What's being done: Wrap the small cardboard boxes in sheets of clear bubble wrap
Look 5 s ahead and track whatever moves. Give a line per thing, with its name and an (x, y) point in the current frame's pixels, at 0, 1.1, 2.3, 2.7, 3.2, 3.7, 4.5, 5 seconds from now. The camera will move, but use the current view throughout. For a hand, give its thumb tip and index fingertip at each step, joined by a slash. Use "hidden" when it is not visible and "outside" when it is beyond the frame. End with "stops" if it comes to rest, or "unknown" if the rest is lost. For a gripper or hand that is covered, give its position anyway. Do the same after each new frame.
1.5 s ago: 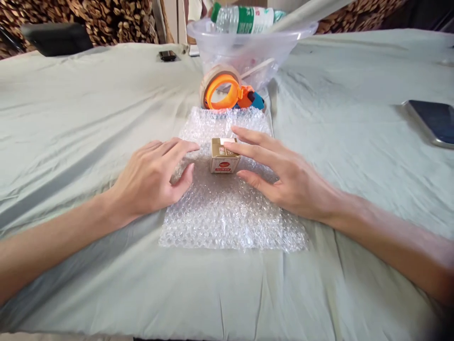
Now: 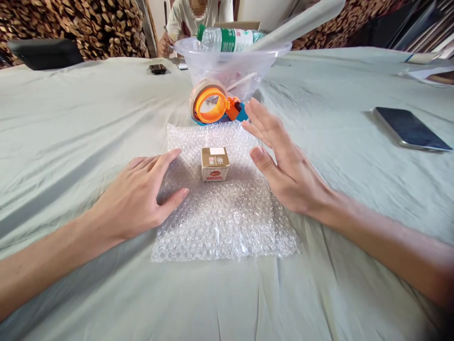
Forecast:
small cardboard box: (215, 164) (215, 164) (227, 158) (227, 158) (225, 161) stops
clear bubble wrap sheet: (221, 194) (221, 194) (221, 194) (221, 194) (221, 194) (221, 194) (228, 202) (231, 204)
left hand: (184, 186)/(179, 154) (182, 186)/(184, 166) (180, 191)/(186, 158) (180, 187)/(185, 157) (183, 188)/(184, 160) (183, 186)/(184, 158) (177, 180)/(194, 173) (175, 173)/(185, 180)
right hand: (247, 148)/(241, 99) (284, 138)/(274, 110) (233, 169)/(225, 144) (256, 141)/(248, 115) (232, 166)/(227, 146) (239, 156)/(229, 143) (254, 157)/(256, 140) (249, 154)/(252, 148)

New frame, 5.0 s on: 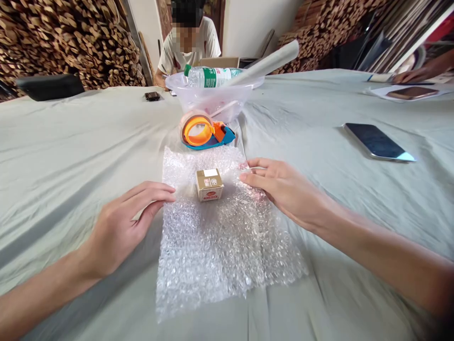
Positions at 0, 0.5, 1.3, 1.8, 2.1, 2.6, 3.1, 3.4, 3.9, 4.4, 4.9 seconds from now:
small cardboard box: (209, 185) (209, 185) (202, 186) (200, 186) (200, 186) (200, 189) (204, 190) (203, 190) hidden hidden hidden
clear bubble wrap sheet: (216, 225) (209, 241) (197, 238) (206, 237) (205, 239) (212, 236) (208, 242) (212, 242) (211, 250) (214, 254) (198, 218)
left hand: (163, 198)/(173, 204) (173, 198)/(165, 191) (183, 200)/(201, 190) (194, 183)/(191, 170) unknown
right hand: (232, 175)/(235, 169) (219, 194)/(210, 190) (221, 198)/(197, 200) (232, 195)/(200, 201) (232, 194)/(200, 199) (217, 186)/(213, 182) (211, 188)/(198, 187) (205, 199)/(199, 185) (209, 196)/(206, 197) (230, 196)/(200, 195) (212, 206)/(192, 170)

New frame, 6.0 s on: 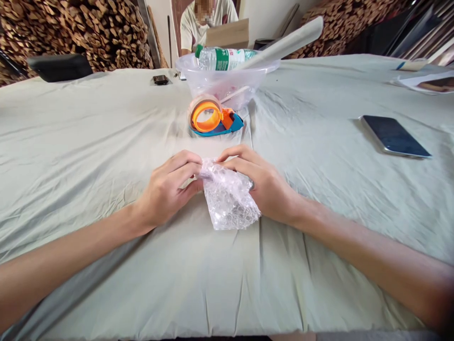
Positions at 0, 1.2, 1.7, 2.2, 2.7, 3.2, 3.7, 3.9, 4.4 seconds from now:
clear bubble wrap sheet: (227, 192) (222, 186) (212, 172) (212, 177) (219, 180) (217, 183) (213, 187) (212, 189) (212, 191)
left hand: (204, 171)/(204, 181) (209, 179)/(207, 181) (207, 175)/(190, 160) (203, 179)/(207, 179) (207, 198)/(236, 166) (211, 200)/(221, 170) (212, 203)/(209, 158) (211, 201)/(211, 166) (203, 193)/(209, 173)
right hand: (223, 180)/(216, 177) (224, 182)/(231, 190) (205, 181)/(217, 186) (202, 183)/(226, 161) (206, 182)/(228, 162) (215, 182)/(223, 160) (211, 202)/(203, 169) (210, 205)/(205, 172) (221, 193)/(207, 188)

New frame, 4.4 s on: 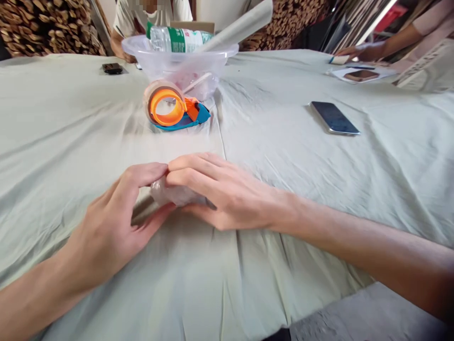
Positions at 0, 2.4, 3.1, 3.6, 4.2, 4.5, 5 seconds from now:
clear bubble wrap sheet: (177, 192) hidden (173, 187) (178, 183) (176, 180) stops
strip of clear tape: hidden hidden hidden (188, 163) (168, 160) (168, 162) (150, 158)
right hand: (187, 193)/(170, 191) (397, 265)/(374, 240) unknown

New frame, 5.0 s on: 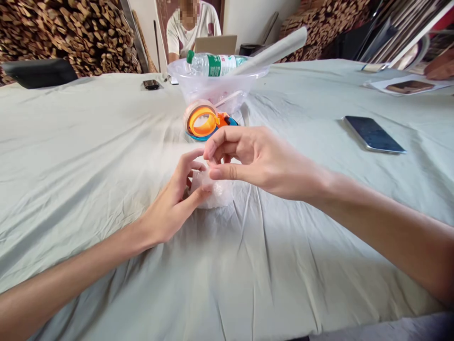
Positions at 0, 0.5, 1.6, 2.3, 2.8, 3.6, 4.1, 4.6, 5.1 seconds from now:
strip of clear tape: (209, 170) (208, 171) (213, 176) (210, 179) (212, 182) hidden hidden hidden hidden
left hand: (212, 179)/(208, 156) (209, 184)/(206, 163) (204, 188)/(206, 198) (207, 191)/(203, 199) (213, 193)/(208, 185) (195, 198)/(208, 179) (198, 203)/(207, 178) (197, 205)/(204, 174) (202, 205)/(202, 168)
right hand: (198, 181)/(210, 162) (201, 175)/(210, 165) (202, 164)/(206, 168) (200, 180)/(209, 175) (209, 167)/(208, 170) (213, 205)/(201, 166) (215, 207)/(200, 167) (219, 204)/(207, 171) (219, 205)/(208, 169)

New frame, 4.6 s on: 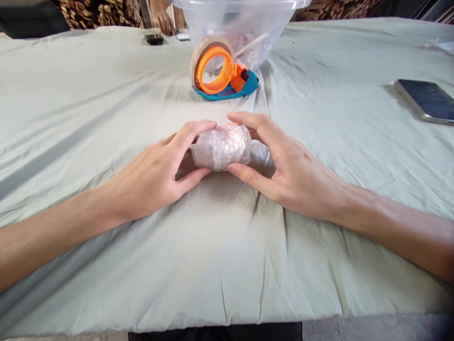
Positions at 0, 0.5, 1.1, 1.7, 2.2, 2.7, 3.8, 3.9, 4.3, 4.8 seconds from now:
clear bubble wrap sheet: (221, 148) (222, 144) (215, 151) (218, 153) (214, 152) (214, 148) (212, 156) (214, 158) (217, 158) (212, 147)
strip of clear tape: hidden hidden hidden hidden hidden hidden hidden hidden (237, 157) (226, 171)
left hand: (202, 166)/(214, 128) (209, 165)/(212, 120) (203, 158)/(226, 142) (196, 159)/(235, 151) (195, 157)/(229, 142) (193, 155)/(230, 141) (196, 175)/(231, 130) (196, 176)/(235, 135) (197, 174)/(241, 136) (199, 151)/(219, 127)
right hand: (231, 165)/(218, 119) (230, 166)/(221, 112) (238, 147)/(223, 137) (247, 140)/(247, 153) (240, 152)/(244, 158) (245, 144)/(247, 153) (236, 161)/(234, 155) (238, 158)/(237, 158) (254, 149)/(243, 167) (252, 182)/(254, 205)

